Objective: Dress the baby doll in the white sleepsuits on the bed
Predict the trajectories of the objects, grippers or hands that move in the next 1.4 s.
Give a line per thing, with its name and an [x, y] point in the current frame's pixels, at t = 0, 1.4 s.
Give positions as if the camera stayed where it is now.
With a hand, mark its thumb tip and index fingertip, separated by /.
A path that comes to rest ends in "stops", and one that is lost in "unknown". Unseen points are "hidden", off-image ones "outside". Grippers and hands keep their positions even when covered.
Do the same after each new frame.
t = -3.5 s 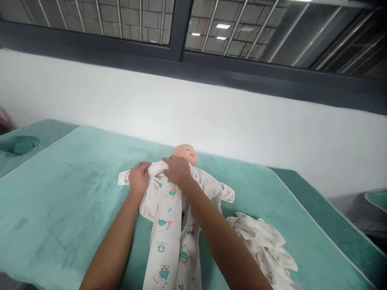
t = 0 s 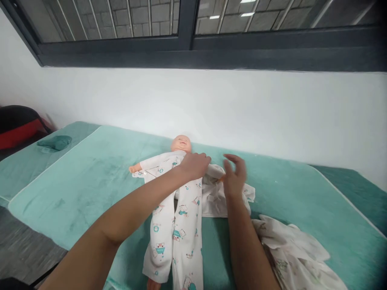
baby doll: [180, 155] [179, 170]
white printed baby pants: [177, 213] [173, 245]
white printed baby shirt: [218, 193] [229, 204]
left hand: [204, 166]/[205, 164] [162, 199]/[161, 193]
right hand: [225, 161]/[225, 157] [193, 205]/[201, 207]

